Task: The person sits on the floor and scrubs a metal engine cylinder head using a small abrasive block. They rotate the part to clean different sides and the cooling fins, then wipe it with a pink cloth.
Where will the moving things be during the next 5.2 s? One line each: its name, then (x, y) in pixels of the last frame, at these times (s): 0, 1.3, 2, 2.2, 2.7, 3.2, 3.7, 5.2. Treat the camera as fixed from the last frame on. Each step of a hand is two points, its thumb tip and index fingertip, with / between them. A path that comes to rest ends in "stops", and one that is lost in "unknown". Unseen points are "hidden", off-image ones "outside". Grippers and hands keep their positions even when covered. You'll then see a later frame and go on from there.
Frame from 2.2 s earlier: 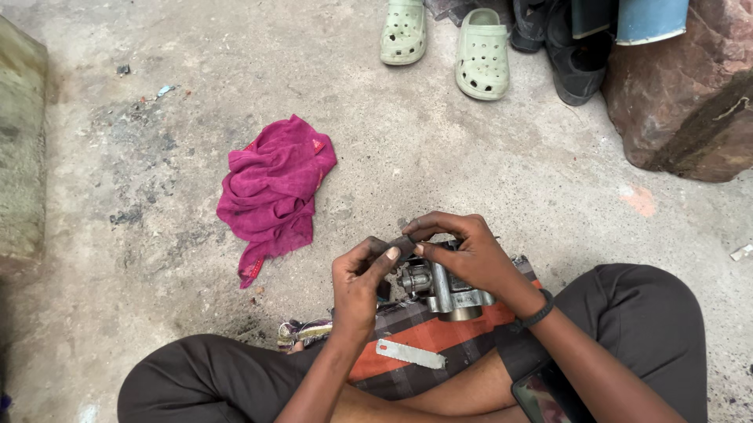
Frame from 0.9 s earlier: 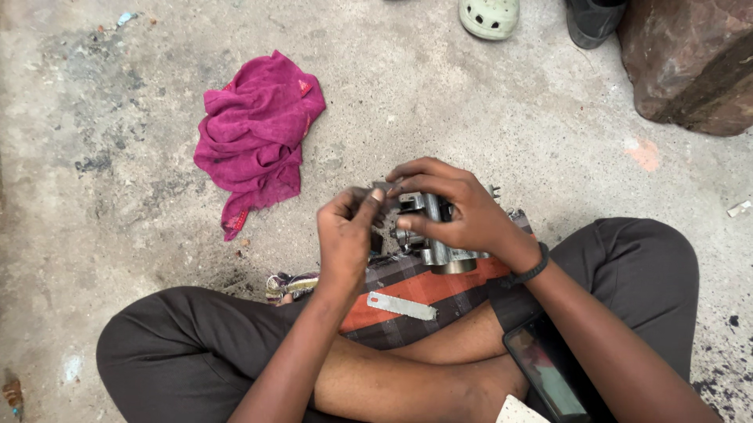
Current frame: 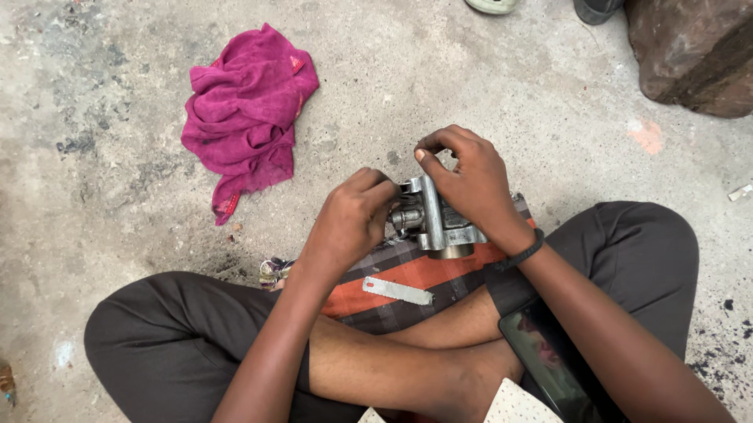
left hand: (386, 204)/(392, 196) (391, 200)/(404, 187) (399, 208)/(406, 194) (400, 218)/(415, 207) (398, 217)/(418, 204) (385, 205)/(403, 195) (399, 217)/(411, 205) (399, 209)/(411, 199)

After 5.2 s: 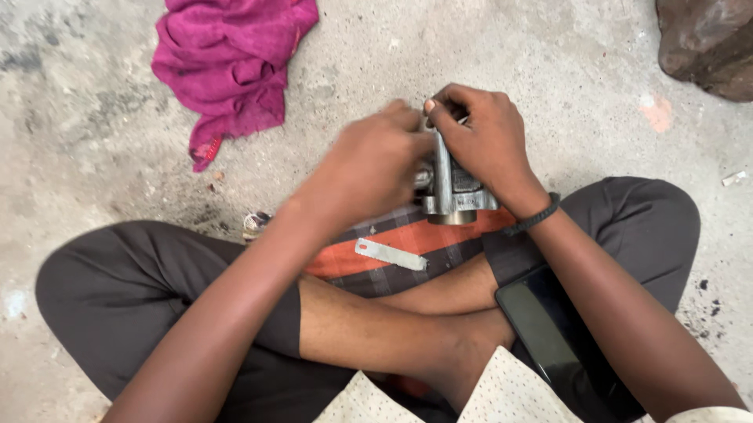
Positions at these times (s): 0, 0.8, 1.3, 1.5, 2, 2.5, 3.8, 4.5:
left hand: (407, 165)/(422, 155) (356, 168)/(365, 159) (390, 163)/(406, 153) (407, 171)/(426, 160) (402, 166)/(419, 155) (400, 159)/(409, 146) (379, 161)/(400, 141) (330, 130)/(340, 115)
right hand: (431, 103)/(436, 109) (430, 101)/(432, 107) (429, 99)/(431, 105) (429, 100)/(433, 104) (426, 100)/(429, 104) (426, 102)/(430, 107) (417, 101)/(422, 106) (418, 99)/(421, 108)

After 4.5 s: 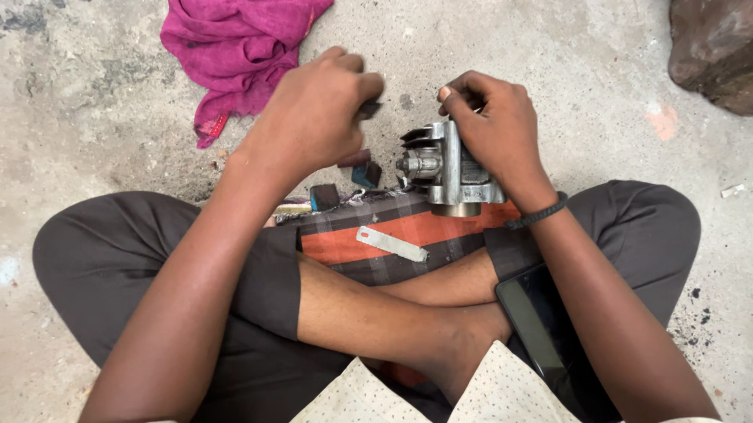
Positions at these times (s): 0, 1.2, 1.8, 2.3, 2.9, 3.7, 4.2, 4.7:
finned metal engine cylinder head: (452, 163) (453, 163) (455, 162) (454, 161) (452, 165) (458, 158) (459, 152) (464, 140)
small dark abrasive block: (368, 109) (425, 120) (404, 103) (421, 123) (399, 122) (427, 108) (412, 106) (405, 77)
left hand: (352, 115)/(364, 101) (408, 128)/(418, 121) (391, 129)/(403, 122) (413, 130)/(411, 118) (405, 132)/(407, 116) (434, 120)/(421, 104) (423, 121)/(408, 107) (419, 100)/(411, 85)
right hand: (444, 90)/(445, 100) (446, 88)/(446, 98) (455, 78)/(457, 107) (451, 73)/(454, 109) (452, 75)/(455, 103) (444, 44)/(469, 108) (429, 48)/(465, 104) (435, 35)/(462, 94)

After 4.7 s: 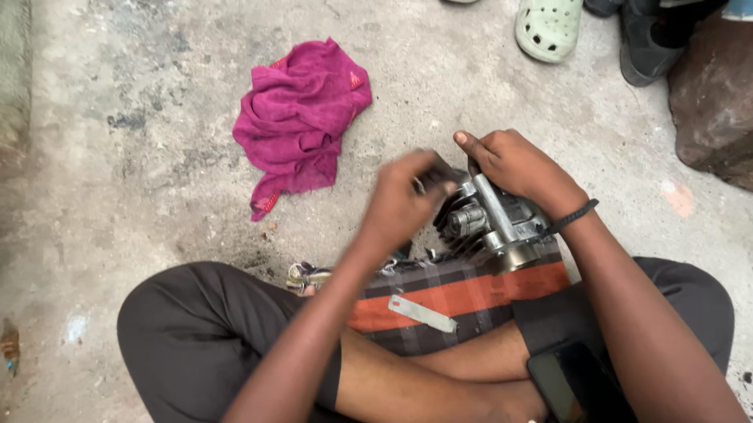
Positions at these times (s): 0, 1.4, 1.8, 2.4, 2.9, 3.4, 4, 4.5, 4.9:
finned metal engine cylinder head: (492, 219) (539, 219) (566, 225) (549, 235) (558, 236) (541, 221) (548, 192) (546, 188) (502, 187)
small dark abrasive block: (435, 174) (425, 197) (590, 190) hidden hidden hidden hidden (511, 172) (462, 151)
left hand: (449, 190)/(441, 179) (439, 196)/(433, 202) (585, 193)/(587, 184) (545, 219)/(560, 211) (539, 231)/(555, 221) (532, 189)/(529, 192) (524, 174)/(509, 175) (511, 172)/(496, 180) (467, 154)/(454, 160)
right hand: (456, 138)/(484, 180) (559, 109)/(552, 159) (534, 129)/(523, 164) (523, 137)/(515, 177) (544, 130)/(529, 172) (554, 155)/(523, 160) (574, 132)/(557, 129) (531, 119)/(527, 135) (464, 135)/(464, 131)

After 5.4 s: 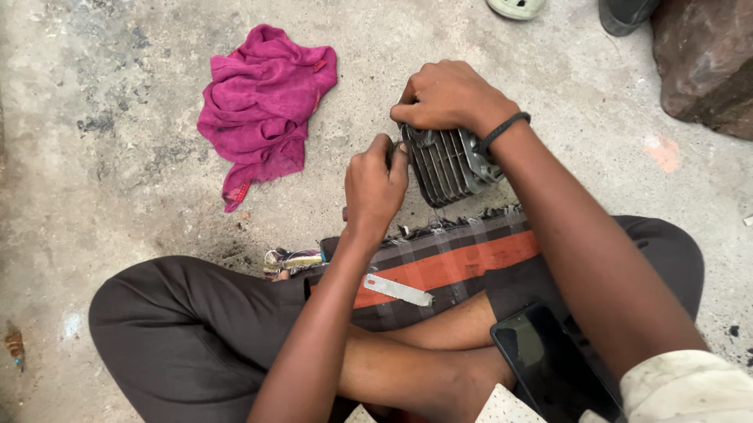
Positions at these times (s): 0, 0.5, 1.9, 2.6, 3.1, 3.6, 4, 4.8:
finned metal engine cylinder head: (449, 159) (452, 163) (448, 150) (452, 138) (448, 148) (447, 146) (448, 147) (446, 152)
small dark abrasive block: (393, 152) (391, 152) (390, 161) (407, 168) (401, 168) (397, 161) (389, 152) (388, 157)
left hand: (403, 148)/(394, 159) (400, 152)/(394, 160) (397, 150)/(400, 164) (416, 162)/(412, 181) (412, 156)/(405, 172) (408, 153)/(406, 168) (398, 136)/(399, 155) (396, 152)/(390, 164)
right hand: (402, 112)/(410, 108) (397, 124)/(400, 114) (404, 111)/(418, 96) (454, 81)/(467, 78) (440, 89)/(453, 91) (441, 89)/(453, 93) (443, 87)/(453, 92) (436, 99)/(449, 100)

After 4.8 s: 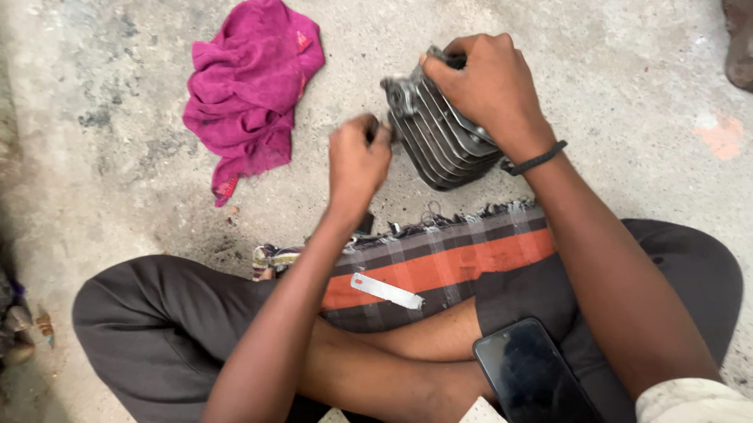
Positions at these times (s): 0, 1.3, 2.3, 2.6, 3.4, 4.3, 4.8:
small dark abrasive block: (376, 133) (368, 138) (394, 146) (402, 160) (386, 157) (385, 149) (384, 157)
left hand: (385, 126)/(380, 140) (387, 130)/(393, 149) (408, 143)/(409, 162) (414, 154)/(413, 172) (394, 147)/(387, 169) (392, 141)/(390, 158) (394, 152)/(396, 167)

